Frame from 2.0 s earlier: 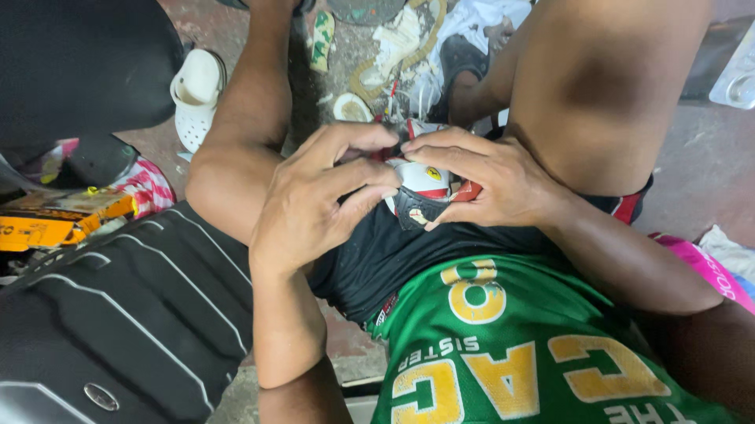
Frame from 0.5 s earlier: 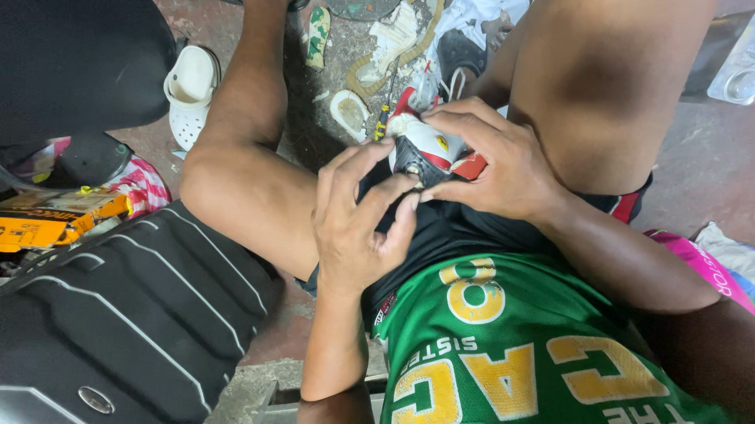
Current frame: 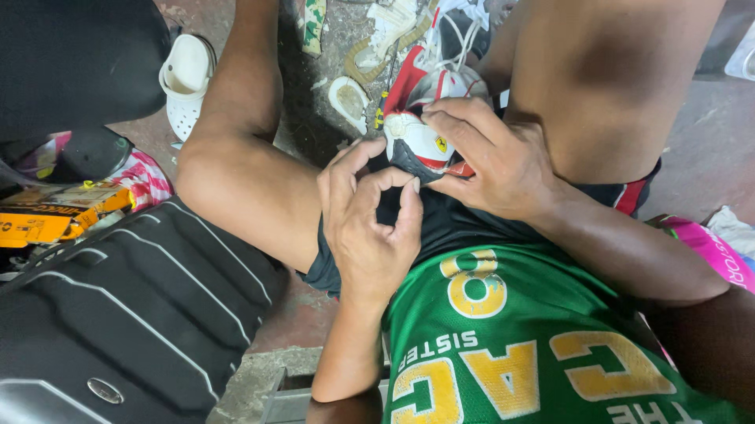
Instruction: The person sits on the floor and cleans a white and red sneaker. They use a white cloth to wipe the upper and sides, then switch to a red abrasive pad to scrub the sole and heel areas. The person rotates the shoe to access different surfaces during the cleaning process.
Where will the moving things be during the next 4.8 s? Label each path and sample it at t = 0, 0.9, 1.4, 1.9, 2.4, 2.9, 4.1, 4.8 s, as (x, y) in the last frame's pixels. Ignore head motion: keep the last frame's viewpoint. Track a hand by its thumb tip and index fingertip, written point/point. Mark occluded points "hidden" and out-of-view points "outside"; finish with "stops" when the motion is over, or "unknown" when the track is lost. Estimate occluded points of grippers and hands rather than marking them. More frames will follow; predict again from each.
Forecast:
white and red sneaker with black sole: (425, 124) (426, 129) (426, 135) (426, 145) (425, 145) (425, 146) (419, 165) (424, 164)
left hand: (412, 186)/(403, 176) (406, 186)/(400, 176) (405, 183)/(400, 178) (410, 186)/(399, 181) (403, 191)/(395, 181) (407, 188)/(400, 183) (395, 209)/(378, 200) (404, 214)/(403, 198)
right hand: (429, 178)/(430, 116) (424, 183)/(432, 116) (432, 190)/(430, 127) (430, 196)/(429, 129) (427, 204)/(428, 130) (431, 202)/(426, 138) (430, 217)/(422, 146) (432, 218)/(420, 151)

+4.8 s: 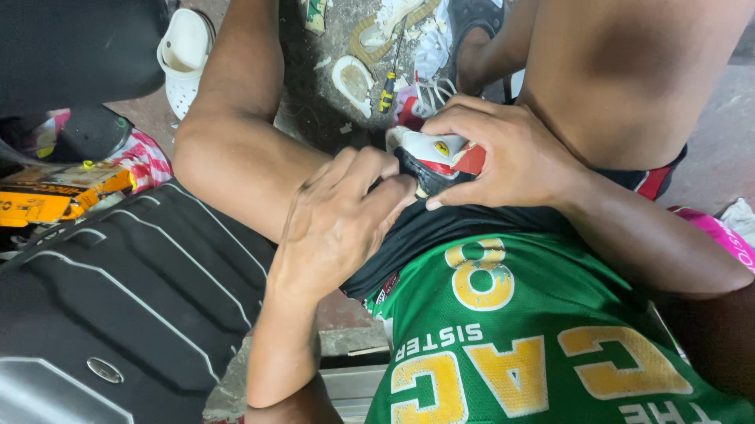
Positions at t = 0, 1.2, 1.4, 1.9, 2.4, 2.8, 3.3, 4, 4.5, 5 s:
white and red sneaker with black sole: (428, 147) (422, 137) (422, 135) (413, 147) (432, 165) (381, 138) (334, 21) outside outside outside
red abrasive pad: (471, 160) (466, 158) (460, 163) (487, 154) (500, 163) (572, 123) (628, 93) outside outside (511, 10)
left hand: (407, 199)/(406, 183) (413, 194)/(388, 190) (401, 184)/(385, 184) (359, 175)/(366, 174) (454, 216)/(386, 120) (395, 184)/(298, 95) (350, 62)/outside (480, 42)/outside (479, 46)/outside (468, 41)/outside
right hand: (436, 204)/(425, 134) (436, 196)/(428, 127) (427, 193)/(427, 126) (433, 207)/(436, 120) (449, 206)/(444, 123) outside/(674, 66) (683, 41)/(637, 51) outside outside outside

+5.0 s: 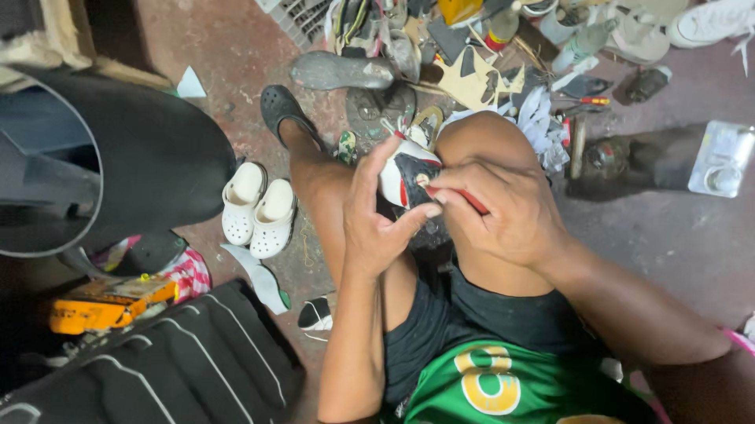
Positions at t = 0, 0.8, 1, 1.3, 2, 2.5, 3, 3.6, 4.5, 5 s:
white and red sneaker with black sole: (408, 174) (397, 172) (395, 172) (393, 176) (395, 175) (397, 174) (400, 176) (399, 176) (392, 190) (362, 199)
red abrasive pad: (462, 198) (447, 189) (436, 186) (437, 189) (450, 201) (439, 190) (458, 192) (453, 197) (451, 208) (482, 213)
left hand: (442, 208)/(393, 139) (430, 201)/(378, 138) (429, 201)/(378, 139) (428, 201)/(376, 141) (429, 206)/(376, 141) (428, 204)/(379, 142) (431, 210)/(381, 143) (433, 209)/(378, 146) (425, 229)/(381, 167) (389, 236)/(324, 166)
right hand: (437, 191)/(436, 178) (425, 186)/(420, 173) (425, 186)/(419, 173) (425, 192)/(421, 179) (425, 193)/(423, 181) (426, 191)/(422, 177) (440, 190)/(440, 176) (440, 188)/(445, 177) (435, 207)/(440, 192) (481, 193)/(481, 179)

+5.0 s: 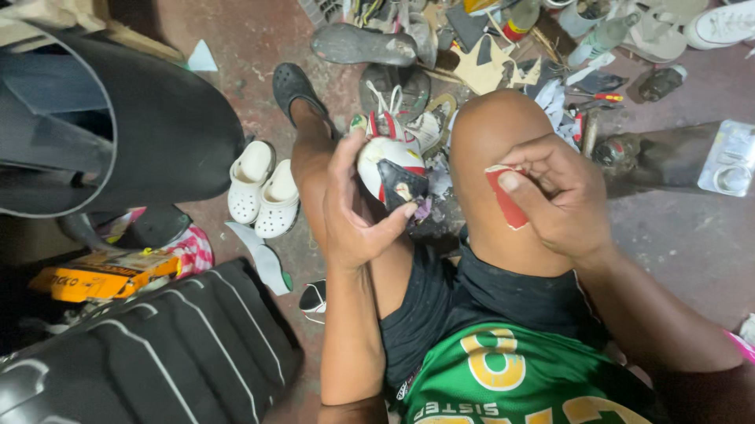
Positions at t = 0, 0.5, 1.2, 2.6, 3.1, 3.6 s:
white and red sneaker with black sole: (392, 168) (357, 176) (291, 161) (256, 284) (275, 264) (254, 256)
red abrasive pad: (507, 198) (529, 186) (550, 179) hidden hidden hidden
left hand: (414, 209)/(358, 131) (273, 156)/(264, 116) (136, 171)/(185, 133) (268, 298)/(247, 314) (281, 290)/(275, 295) (285, 270)/(278, 259)
right hand: (509, 178)/(511, 164) (527, 170)/(533, 155) (551, 158)/(558, 150) unknown

